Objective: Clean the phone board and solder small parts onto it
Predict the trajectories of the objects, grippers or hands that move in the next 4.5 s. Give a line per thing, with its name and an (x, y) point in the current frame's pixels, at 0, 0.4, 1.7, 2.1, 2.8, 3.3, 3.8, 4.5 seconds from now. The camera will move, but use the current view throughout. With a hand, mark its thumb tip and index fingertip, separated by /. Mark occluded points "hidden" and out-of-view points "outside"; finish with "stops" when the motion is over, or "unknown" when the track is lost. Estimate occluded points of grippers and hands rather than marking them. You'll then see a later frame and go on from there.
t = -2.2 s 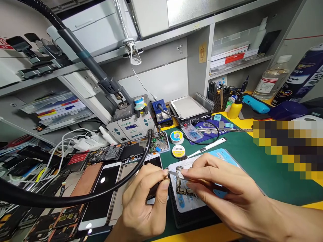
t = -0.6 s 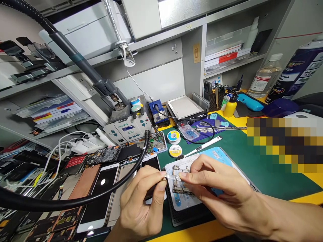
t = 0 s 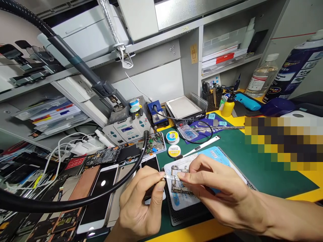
dark rotary grinding pen: (150, 191) (150, 191) (148, 193) (148, 192) (149, 191) (156, 192) (159, 193) (154, 186)
slim metal scalpel: (179, 179) (179, 179) (180, 180) (179, 180) (180, 173) (224, 138) (220, 137) (216, 135)
left hand: (156, 182)/(164, 177) (156, 182)/(164, 177) (155, 186)/(163, 180) (155, 185)/(163, 179) (156, 182)/(164, 178) (164, 181)/(170, 179) (169, 182)/(174, 180) (167, 175)/(169, 172)
right hand: (194, 183)/(175, 182) (196, 183)/(178, 184) (187, 186)/(174, 187) (181, 192)/(173, 193) (180, 179)/(173, 182) (226, 141)/(229, 140) (208, 131)/(205, 124) (228, 127)/(228, 121)

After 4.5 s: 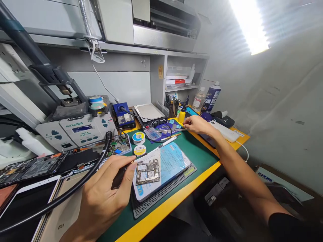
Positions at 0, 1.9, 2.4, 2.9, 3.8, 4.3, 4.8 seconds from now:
dark rotary grinding pen: (120, 176) hidden hidden (122, 177) (140, 183) (124, 173) (126, 166)
perforated silver tweezers: (183, 128) (181, 122) (179, 124) (176, 127) (182, 132) (172, 164) (182, 163)
phone circuit board: (148, 172) (148, 172) (148, 172) (148, 172) (148, 172) (150, 170) (160, 165)
right hand: (182, 128)/(182, 125) (177, 128)/(181, 139) (176, 131)/(176, 141) (174, 135)/(171, 135) (169, 133)/(167, 136) (161, 183)/(153, 161) (169, 169)/(161, 157)

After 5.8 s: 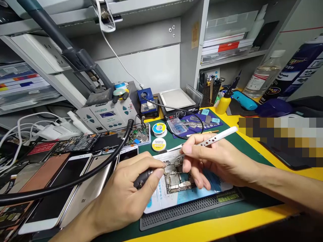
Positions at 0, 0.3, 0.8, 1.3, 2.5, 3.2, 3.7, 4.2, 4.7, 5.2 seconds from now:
right hand: (180, 151)/(187, 159) (179, 150)/(187, 157) (179, 156)/(185, 157) (178, 161)/(188, 165) (176, 160)/(189, 159) (177, 163)/(191, 159) stops

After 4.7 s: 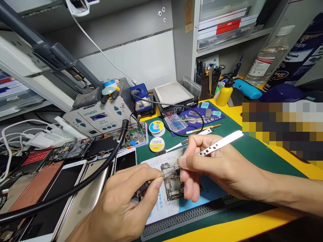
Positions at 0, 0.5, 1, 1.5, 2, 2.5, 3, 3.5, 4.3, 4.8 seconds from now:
perforated silver tweezers: (208, 151) (207, 151) (206, 151) (201, 151) (203, 153) (214, 155) (200, 149) (196, 149) (195, 156) (197, 156)
right hand: (175, 173)/(192, 165) (175, 175)/(192, 165) (173, 174)/(191, 165) (174, 169)/(176, 164) (176, 173)/(181, 166) (177, 175)/(197, 165) (174, 151)/(197, 163) (172, 153)/(190, 168) (168, 159)/(188, 165) (168, 158)/(189, 165)

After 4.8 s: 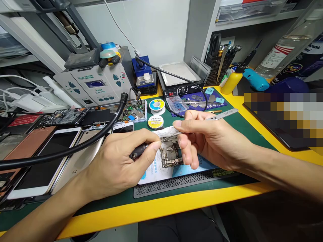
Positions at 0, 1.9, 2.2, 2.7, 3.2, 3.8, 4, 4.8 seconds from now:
dark rotary grinding pen: (139, 151) (138, 150) (138, 151) (140, 152) (137, 153) (135, 158) (135, 156) (135, 155)
perforated silver tweezers: (201, 124) (194, 119) (195, 119) (206, 127) (187, 133) (199, 134) (199, 130) (188, 135)
left hand: (157, 144)/(159, 149) (156, 143)/(157, 150) (156, 144)/(157, 151) (163, 151)/(166, 139) (156, 147)/(161, 155) (156, 153)/(157, 156) (155, 150)/(159, 152) (157, 149)/(164, 150)
right hand: (170, 124)/(191, 133) (181, 118)/(193, 116) (182, 118)/(194, 114) (171, 125)/(188, 134) (198, 122)/(197, 133) (191, 126)/(188, 146) (190, 127)/(191, 139) (182, 141)/(186, 147)

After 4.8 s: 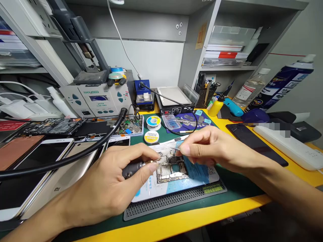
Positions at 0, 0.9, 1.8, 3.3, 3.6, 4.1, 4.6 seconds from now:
perforated silver tweezers: (183, 151) (176, 164) stops
right hand: (178, 156)/(181, 162) (170, 164)/(171, 171) (170, 165)/(167, 171) (173, 170)/(166, 169) (171, 173)/(164, 171) (171, 174)/(168, 173) (171, 170)/(170, 174)

